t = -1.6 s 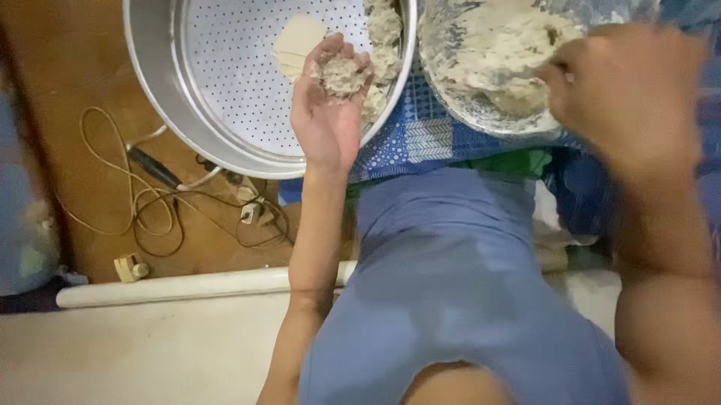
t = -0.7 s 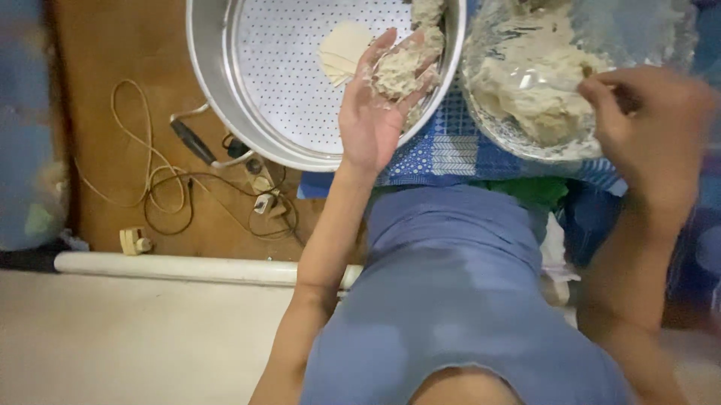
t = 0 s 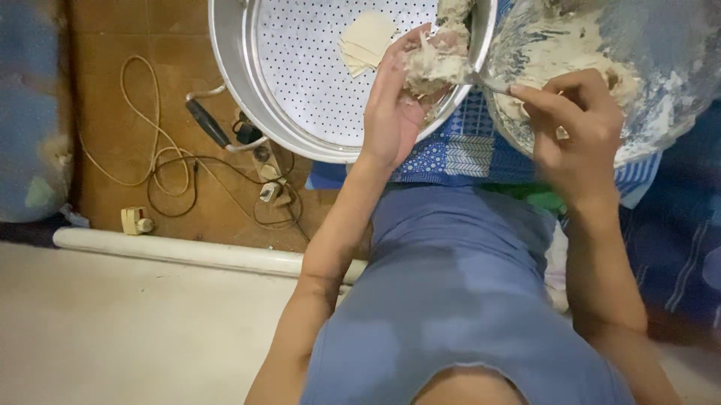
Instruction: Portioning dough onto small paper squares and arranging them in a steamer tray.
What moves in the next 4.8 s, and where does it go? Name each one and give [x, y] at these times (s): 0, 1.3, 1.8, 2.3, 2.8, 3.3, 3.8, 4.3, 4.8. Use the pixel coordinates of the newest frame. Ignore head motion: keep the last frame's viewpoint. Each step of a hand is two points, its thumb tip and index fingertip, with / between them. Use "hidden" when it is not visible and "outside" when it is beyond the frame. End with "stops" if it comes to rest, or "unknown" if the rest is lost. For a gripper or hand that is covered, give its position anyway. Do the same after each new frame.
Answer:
metal fork: [491, 82] [490, 99] [495, 92] [503, 95] [494, 94] [508, 74] [500, 80] [515, 67] [496, 63]
left hand: [403, 62]/[417, 36] [425, 63]/[427, 30] [419, 67]/[407, 21] [416, 71]/[400, 19] [419, 72]/[401, 16] [408, 61]/[415, 29] [399, 57]/[419, 30] [385, 58]/[411, 32] [396, 57]/[416, 28]
right hand: [531, 93]/[515, 88] [525, 111]/[518, 106] [538, 106]/[521, 95] [542, 106]/[532, 101] [532, 104]/[520, 100] [551, 86]/[538, 76] [545, 95]/[523, 86] [566, 93]/[545, 79] [538, 82]/[520, 69]

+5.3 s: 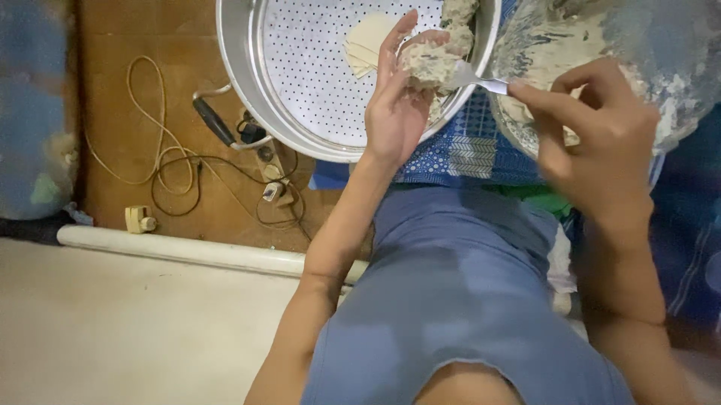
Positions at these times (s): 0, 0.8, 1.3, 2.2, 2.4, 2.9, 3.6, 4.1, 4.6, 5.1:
metal fork: [488, 83] [502, 69] [502, 90] [533, 48] [499, 65] [488, 73] [506, 88] [510, 86] [516, 84] [499, 86]
lumpy dough ball: [425, 64] [430, 62] [430, 45] [424, 50] [424, 52] [423, 54] [427, 64] [436, 69] stops
left hand: [410, 62]/[410, 16] [399, 67]/[429, 28] [384, 59]/[421, 7] [391, 44]/[422, 17] [394, 55]/[422, 20] [401, 54]/[420, 8] [396, 64]/[426, 24] [406, 64]/[443, 31] [404, 61]/[437, 34] [408, 61]/[445, 37]
right hand: [541, 97]/[513, 88] [554, 82]/[531, 69] [544, 109]/[529, 93] [577, 80]/[562, 61] [544, 87]/[525, 73] [530, 91]/[514, 78] [545, 109]/[531, 97] [552, 111]/[536, 98] [556, 111]/[544, 93] [550, 108]/[525, 96]

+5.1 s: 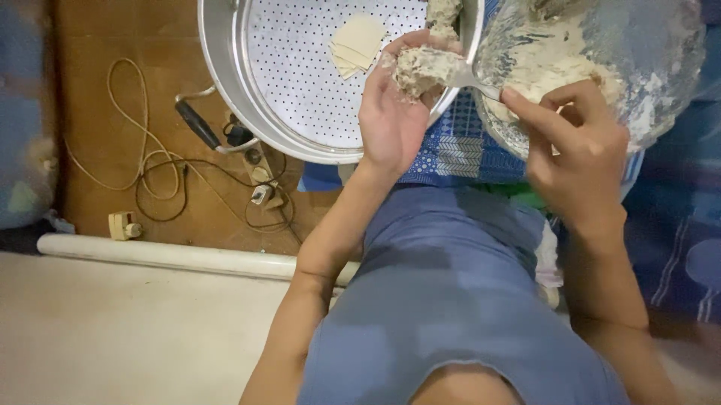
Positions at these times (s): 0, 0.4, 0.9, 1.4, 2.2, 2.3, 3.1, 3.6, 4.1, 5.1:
metal fork: [482, 85] [503, 71] [511, 68] [493, 80] [477, 82] [470, 88] [477, 98] [509, 85] [493, 91] [478, 99]
lumpy dough ball: [418, 71] [415, 66] [415, 62] [413, 62] [412, 54] [411, 52] [405, 45] [404, 44] [412, 29] [404, 47]
left hand: [393, 62]/[428, 37] [385, 58]/[418, 33] [383, 56]/[419, 29] [382, 52]/[416, 26] [366, 49]/[407, 15] [371, 49]/[406, 13] [359, 57]/[390, 9] [356, 57]/[387, 9] [360, 58]/outside [360, 57]/[388, 2]
right hand: [532, 107]/[508, 95] [544, 97]/[530, 81] [560, 101]/[541, 82] [536, 108]/[518, 88] [527, 105]/[505, 92] [520, 105]/[501, 93] [518, 115]/[505, 103] [549, 105]/[535, 96] [527, 115]/[517, 100] [514, 117]/[501, 107]

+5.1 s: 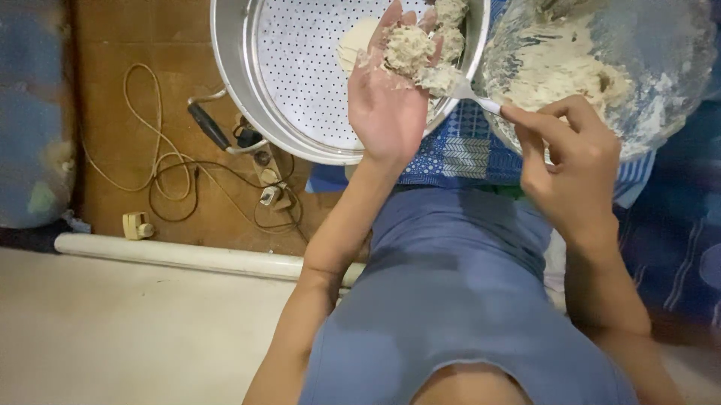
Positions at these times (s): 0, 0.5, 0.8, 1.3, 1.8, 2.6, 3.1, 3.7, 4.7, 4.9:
metal fork: [482, 101] [519, 86] [471, 93] [483, 83] [494, 88] [481, 97] [490, 85] [511, 64] [485, 109] [485, 115]
left hand: [365, 61]/[393, 7] [385, 69]/[396, 35] [371, 65]/[393, 19] [372, 63]/[396, 27] [361, 60]/[388, 19] [362, 66]/[391, 20] [376, 62]/[402, 20] [384, 59]/[411, 20] [379, 67]/[403, 25] [364, 67]/[391, 35]
right hand: [518, 119]/[505, 109] [558, 107]/[546, 101] [512, 114]/[492, 99] [520, 117]/[504, 95] [522, 118]/[515, 99] [513, 121]/[502, 107] [530, 113]/[514, 92] [548, 97]/[536, 80] [521, 126]/[507, 116] [525, 131]/[509, 123]

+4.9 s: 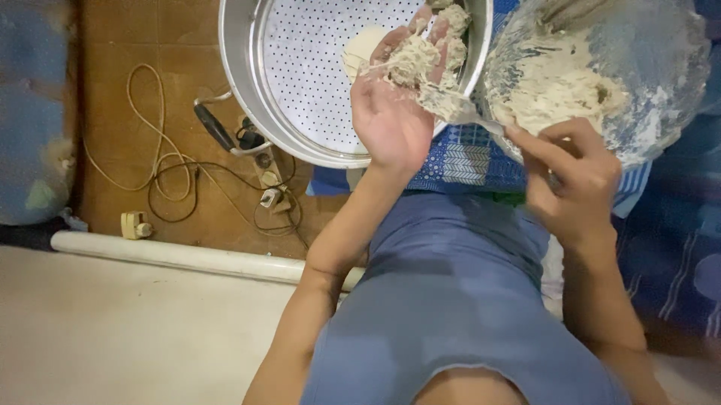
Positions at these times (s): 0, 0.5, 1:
metal fork: [488, 123] [476, 114] [495, 117]
left hand: [371, 72]/[398, 42] [356, 82]/[395, 31] [350, 76]/[394, 26]
right hand: [527, 139]/[512, 131] [522, 132]/[503, 122] [543, 135]/[522, 122]

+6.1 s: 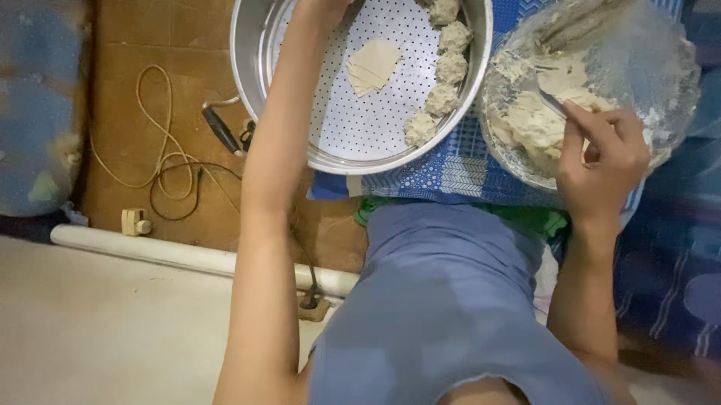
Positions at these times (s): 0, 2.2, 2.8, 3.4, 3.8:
metal fork: [549, 97] [550, 99] [565, 89] [589, 90] [581, 86]
small cream paper square: [375, 61] [375, 61] [375, 61] [385, 59] [376, 40]
right hand: [574, 114]/[566, 105] [574, 114]/[567, 105] [591, 117]/[581, 102] [605, 110]/[600, 98] [599, 111]/[596, 97]

